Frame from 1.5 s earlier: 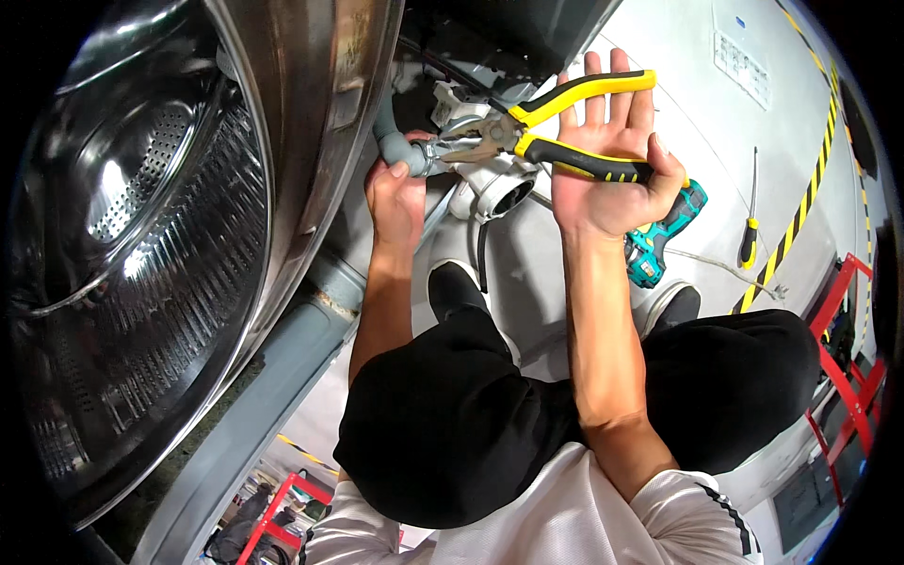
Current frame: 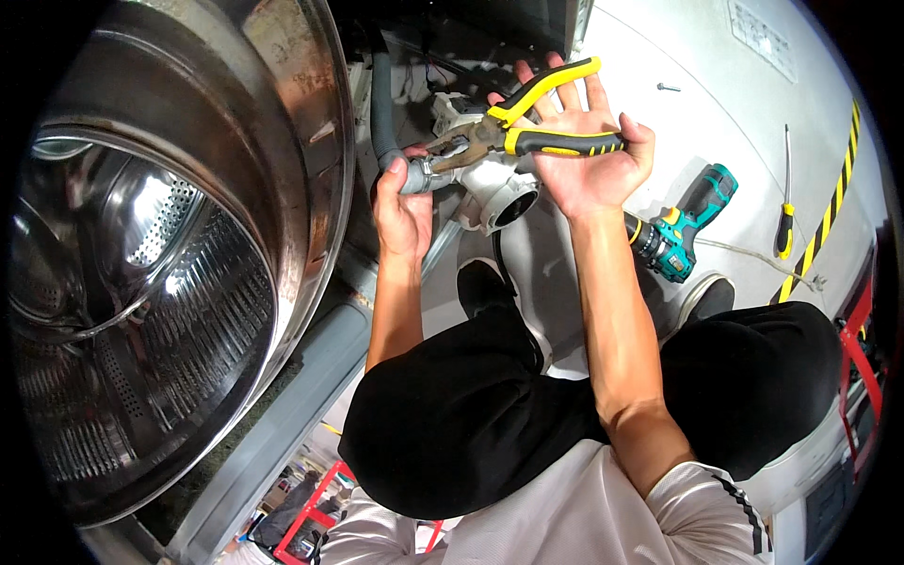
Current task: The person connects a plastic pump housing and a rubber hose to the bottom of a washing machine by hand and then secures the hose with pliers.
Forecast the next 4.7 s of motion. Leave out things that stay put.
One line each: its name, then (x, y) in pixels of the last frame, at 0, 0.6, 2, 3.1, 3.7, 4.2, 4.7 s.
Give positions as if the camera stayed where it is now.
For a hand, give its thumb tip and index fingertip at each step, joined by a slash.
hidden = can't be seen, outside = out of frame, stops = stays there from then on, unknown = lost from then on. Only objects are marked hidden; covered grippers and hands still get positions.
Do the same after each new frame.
yellow and black pliers: (506, 129) (509, 129) (507, 134) (496, 135) (492, 134) stops
left hand: (388, 163)/(417, 151) (390, 164)/(417, 151) (405, 164)/(422, 151) (405, 163)/(423, 147) (402, 156)/(424, 145) (393, 148)/(425, 141) (393, 150)/(418, 130)
right hand: (634, 120)/(579, 52) (639, 121)/(579, 50) (635, 134)/(579, 61) (629, 130)/(583, 68) (640, 124)/(583, 39) (652, 113)/(568, 33) (648, 119)/(566, 30)

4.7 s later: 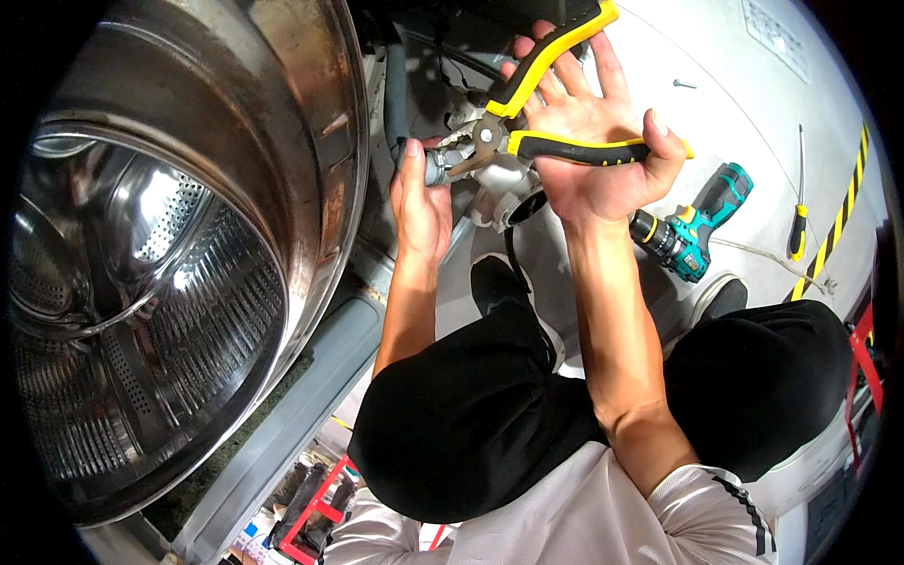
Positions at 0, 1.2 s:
right hand: (670, 117)/(585, 23) (677, 119)/(600, 7)

